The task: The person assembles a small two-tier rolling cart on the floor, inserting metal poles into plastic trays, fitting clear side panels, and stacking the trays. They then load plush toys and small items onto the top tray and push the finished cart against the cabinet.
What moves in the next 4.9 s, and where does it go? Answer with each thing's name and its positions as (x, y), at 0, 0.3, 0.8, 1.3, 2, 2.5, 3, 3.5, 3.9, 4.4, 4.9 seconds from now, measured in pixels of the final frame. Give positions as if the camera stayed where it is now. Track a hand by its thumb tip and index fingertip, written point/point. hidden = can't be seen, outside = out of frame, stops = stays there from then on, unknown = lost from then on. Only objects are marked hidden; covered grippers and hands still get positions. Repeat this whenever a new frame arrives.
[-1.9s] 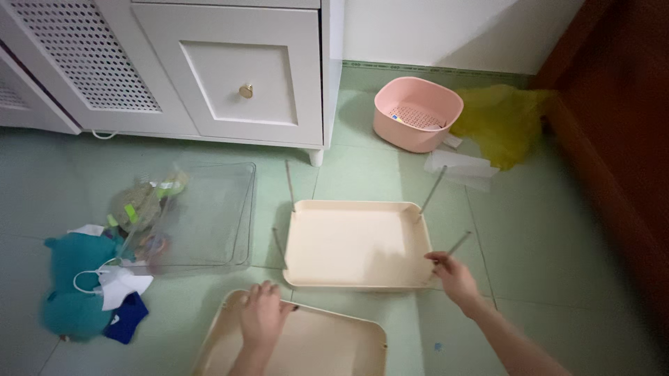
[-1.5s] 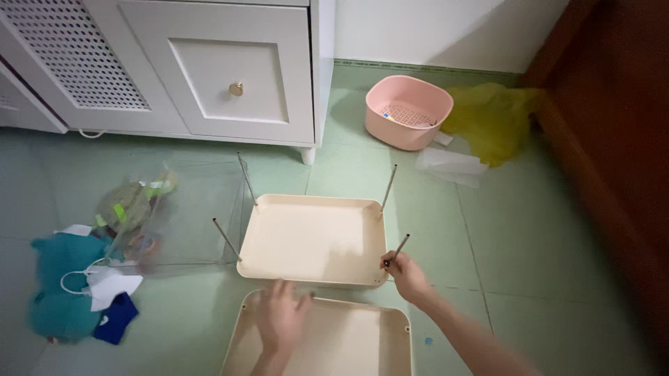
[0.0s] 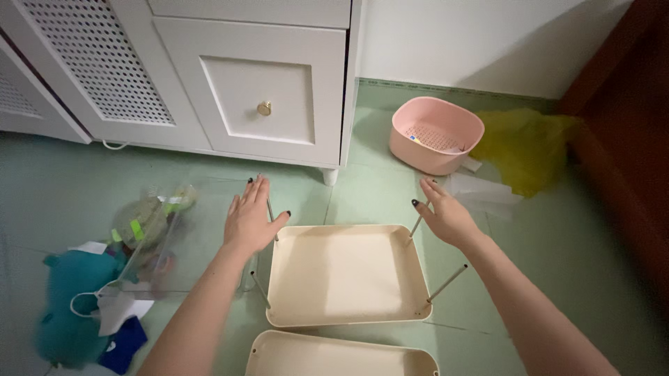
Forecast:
clear plastic bin: (190, 237) (190, 237) (190, 237) (195, 242) (117, 212) (163, 165) (360, 226) (358, 247) (368, 227) (367, 231) (349, 255)
left hand: (285, 216)/(263, 178) (279, 218)/(262, 182) (285, 246)/(284, 254) (229, 295)/(234, 291) (124, 204)/(119, 189) outside (160, 236)/(176, 243) (236, 232)/(245, 222) (261, 246)/(262, 223) (260, 244)/(272, 235) (251, 279)/(250, 301)
right hand: (420, 209)/(425, 180) (430, 209)/(429, 184) (436, 265)/(434, 263) (439, 247)/(434, 226) (435, 250)/(431, 228) (429, 225)/(415, 201) (545, 171)/(455, 188) (503, 244)/(460, 206) (502, 255)/(473, 191) (490, 253)/(466, 202) (450, 260)/(448, 225)

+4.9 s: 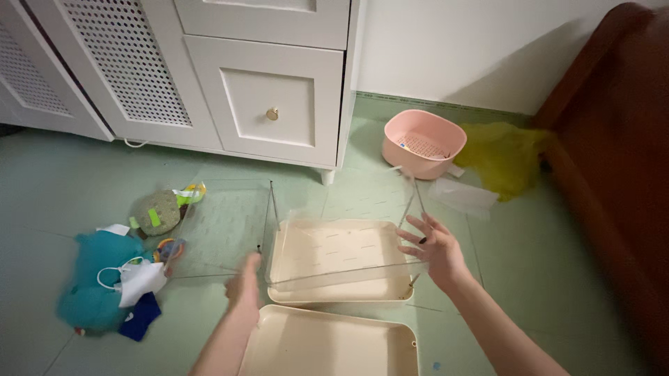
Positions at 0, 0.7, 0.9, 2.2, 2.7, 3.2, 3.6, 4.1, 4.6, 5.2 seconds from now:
clear plastic bin: (343, 234) (344, 245) (343, 250) (336, 259) (338, 261) (337, 261) (340, 263) (341, 265) (341, 265) (344, 272)
left hand: (257, 258)/(255, 279) (282, 293)/(287, 295) (283, 295)/(287, 296) (281, 296)/(261, 296) (311, 305)/(296, 291) (305, 312)/(292, 294) (293, 306)/(292, 299) (272, 300)/(273, 299) (271, 303)/(265, 296) (275, 303)/(270, 301)
right hand: (425, 238)/(426, 213) (411, 253)/(415, 225) (411, 262)/(416, 236) (398, 283)/(399, 270) (373, 310)/(373, 283) (378, 307)/(374, 292) (388, 312)/(385, 308) (383, 303)/(388, 304) (381, 309)/(386, 310) (389, 326)/(389, 319)

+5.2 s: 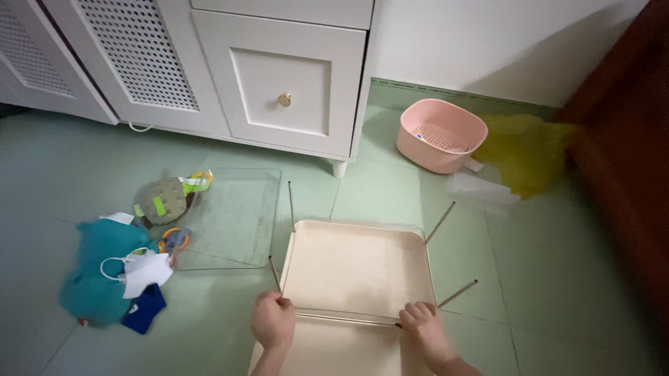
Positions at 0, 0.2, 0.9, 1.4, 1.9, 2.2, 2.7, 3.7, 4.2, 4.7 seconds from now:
clear plastic bin: (358, 269) (362, 262) (366, 215) (389, 215) (407, 202) (406, 213) (174, 325) (223, 244) (251, 228) (249, 223)
clear plastic bin: (228, 219) (228, 219) (228, 219) (240, 227) (216, 212) (156, 174) outside (151, 175) (185, 181) (165, 176)
left hand: (284, 300)/(279, 298) (287, 295)/(282, 294) (240, 272)/(224, 254) (262, 291)/(263, 279) (231, 241)/(226, 233) (140, 176)/(137, 176) outside (105, 271)/(109, 256) (162, 267)/(166, 256) (186, 257)/(177, 254)
right hand: (404, 328)/(404, 322) (409, 323)/(409, 320) (426, 304)/(428, 304) (448, 291)/(455, 291) (467, 281)/(475, 280) (460, 293)/(470, 288) (210, 364)/(233, 361) (180, 296)/(186, 282) (217, 284)/(220, 275) (224, 269)/(223, 260)

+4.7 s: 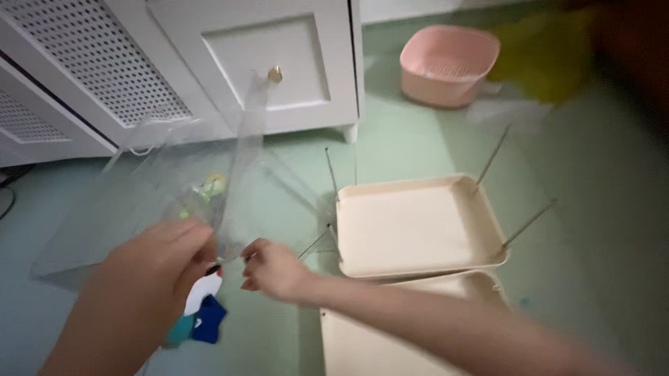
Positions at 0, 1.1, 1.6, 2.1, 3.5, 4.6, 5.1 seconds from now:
cream tray with corner holes: (423, 329) (423, 329) (423, 329) (423, 329) (423, 329) (423, 329) (418, 346)
clear plastic bin: (167, 188) (468, 165) (454, 181) (452, 199) (434, 212) (420, 217) (420, 217)
left hand: (207, 264)/(197, 264) (330, 227)/(340, 224) (323, 243)/(324, 234) (338, 255)/(341, 258) (349, 282)/(352, 277) (349, 306)/(340, 290) (318, 328)/(312, 335)
right hand: (256, 267)/(252, 258) (545, 184)/(531, 180) (542, 204)/(537, 165) (515, 231)/(517, 186) (486, 269)/(474, 247) (490, 299)/(493, 281) (490, 308)/(494, 293)

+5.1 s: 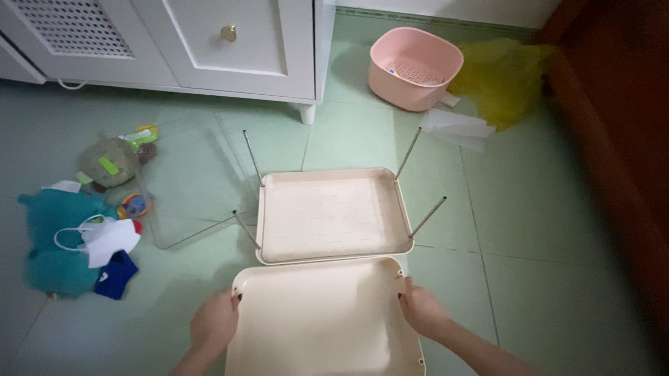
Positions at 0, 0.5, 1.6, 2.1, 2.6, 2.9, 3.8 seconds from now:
cream tray with four metal poles: (333, 215) (333, 215) (333, 215) (333, 215) (333, 215) (333, 215) (319, 215)
cream tray with corner holes: (324, 325) (338, 299) (342, 295) (342, 299) (356, 292) (380, 279) (409, 143)
clear plastic bin: (192, 180) (192, 180) (203, 206) (191, 213) (195, 225) stops
left hand: (236, 299)/(229, 306) (254, 269)/(249, 273) (181, 265)/(184, 267) (163, 279)/(159, 278) (169, 293)/(171, 294) (168, 300)/(168, 299) (316, 273)/(311, 232)
right hand: (402, 298)/(410, 285) (410, 262)/(417, 255) (418, 270)/(420, 270) (418, 284)/(422, 278) (438, 270)/(439, 270) (471, 248)/(468, 245) (555, 163)/(550, 166)

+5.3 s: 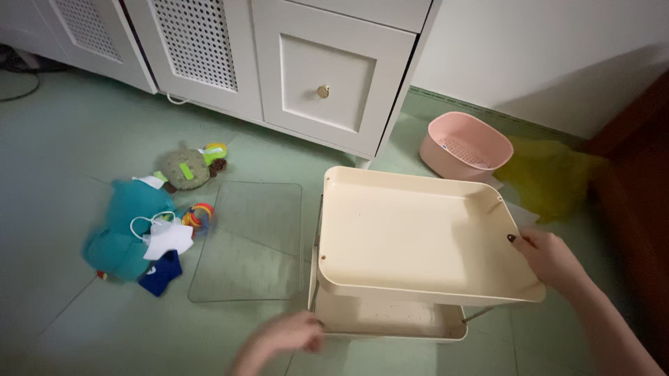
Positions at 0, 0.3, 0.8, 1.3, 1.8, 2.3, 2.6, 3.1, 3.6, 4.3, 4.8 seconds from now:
cream tray with corner holes: (423, 235) (415, 239) (436, 242) (453, 214) (425, 237) (425, 247) (424, 246) (415, 248) (419, 245) (415, 248) (391, 249)
left hand: (322, 332)/(321, 337) (287, 273)/(292, 268) (310, 260)/(322, 275) (309, 252)/(330, 255) (315, 257)/(329, 262) (336, 261)/(339, 272) (327, 244)/(328, 241) (332, 248)/(333, 245) (310, 226)/(297, 206) (316, 228)/(319, 223) (328, 316)/(340, 311)
right hand: (513, 240)/(514, 243) (503, 252)/(505, 258) (526, 235)/(531, 235) (524, 235)/(528, 236) (518, 239)/(522, 244) (512, 230)/(514, 229) (508, 228)/(511, 229) (405, 204)/(406, 179) (331, 200)/(315, 196) (330, 200)/(326, 197) (342, 324)/(334, 272)

